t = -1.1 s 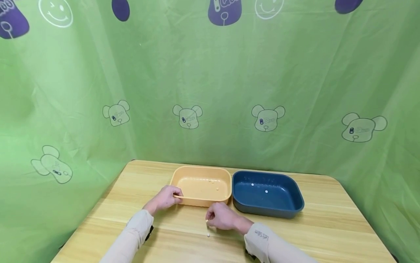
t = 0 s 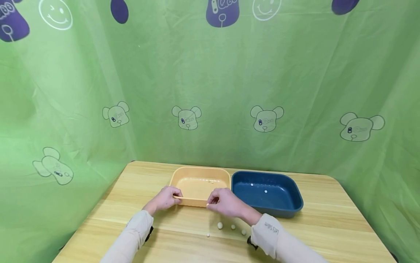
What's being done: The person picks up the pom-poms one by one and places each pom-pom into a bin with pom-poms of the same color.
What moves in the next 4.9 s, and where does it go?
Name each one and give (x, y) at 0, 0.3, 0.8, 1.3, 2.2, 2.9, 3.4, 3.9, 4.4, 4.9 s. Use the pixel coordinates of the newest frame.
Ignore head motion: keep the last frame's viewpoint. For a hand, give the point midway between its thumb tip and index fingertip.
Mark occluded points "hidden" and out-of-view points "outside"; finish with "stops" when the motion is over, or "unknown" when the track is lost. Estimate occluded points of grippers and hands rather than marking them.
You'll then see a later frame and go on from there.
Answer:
small yellow pom-pom: (207, 205) (212, 195) (216, 190) (217, 189) (217, 184) (218, 181) (218, 179) (218, 180) hidden hidden
right hand: (218, 205) (222, 196) (226, 190) (227, 189) (227, 185) (228, 181) (228, 179) (229, 179) (230, 180) (239, 184)

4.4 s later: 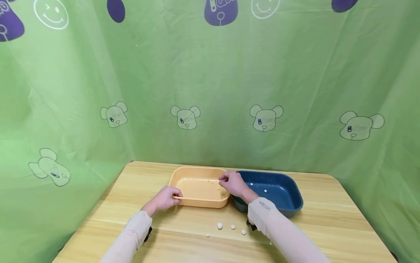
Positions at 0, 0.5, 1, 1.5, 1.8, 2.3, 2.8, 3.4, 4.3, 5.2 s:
small white pom-pom: (207, 235) (207, 235) (207, 235) (207, 235) (207, 235) (207, 235) (208, 235) (208, 235) (226, 217) (240, 198)
left hand: (193, 201) (192, 195) (190, 194) (218, 219) (221, 231) (219, 235) (220, 236) (219, 235) (236, 217) (251, 198)
right hand: (229, 180) (238, 184) (260, 189) (286, 200) (293, 205) (293, 209) stops

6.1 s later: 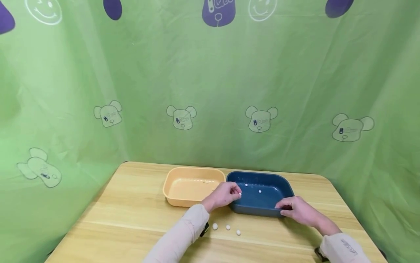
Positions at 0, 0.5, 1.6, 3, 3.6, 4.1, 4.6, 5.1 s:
left hand: (250, 194) (252, 191) (250, 185) (240, 199) (228, 220) (224, 227) stops

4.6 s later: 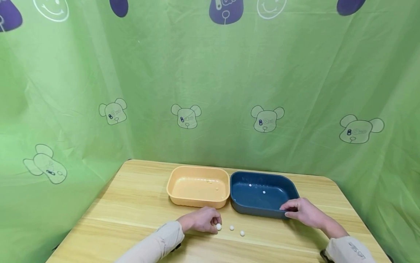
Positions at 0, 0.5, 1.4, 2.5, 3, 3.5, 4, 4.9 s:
large white pom-pom: (219, 227) (219, 228) (226, 223) (232, 208) (233, 203) (235, 197) (237, 192) (235, 187)
left hand: (228, 228) (229, 229) (237, 224) (242, 210) (243, 204) (246, 199) (247, 193) (246, 188)

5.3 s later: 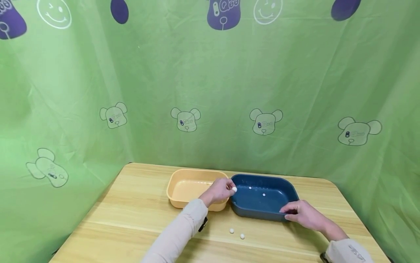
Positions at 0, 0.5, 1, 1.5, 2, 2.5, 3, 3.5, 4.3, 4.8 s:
left hand: (245, 190) (247, 190) (249, 189) (250, 189) (252, 188) (251, 186) (250, 183) (248, 188) (247, 219) (241, 231)

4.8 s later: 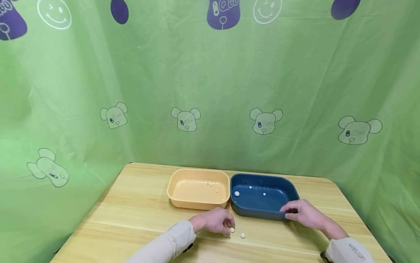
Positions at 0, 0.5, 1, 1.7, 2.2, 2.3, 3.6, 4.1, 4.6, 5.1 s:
medium white pom-pom: (232, 230) (232, 230) (232, 231) (235, 230) (237, 225) (238, 224) (247, 202) (244, 196) (245, 192) (246, 189)
left hand: (241, 230) (242, 231) (242, 230) (244, 230) (247, 225) (247, 224) (256, 203) (254, 198) (255, 193) (256, 190)

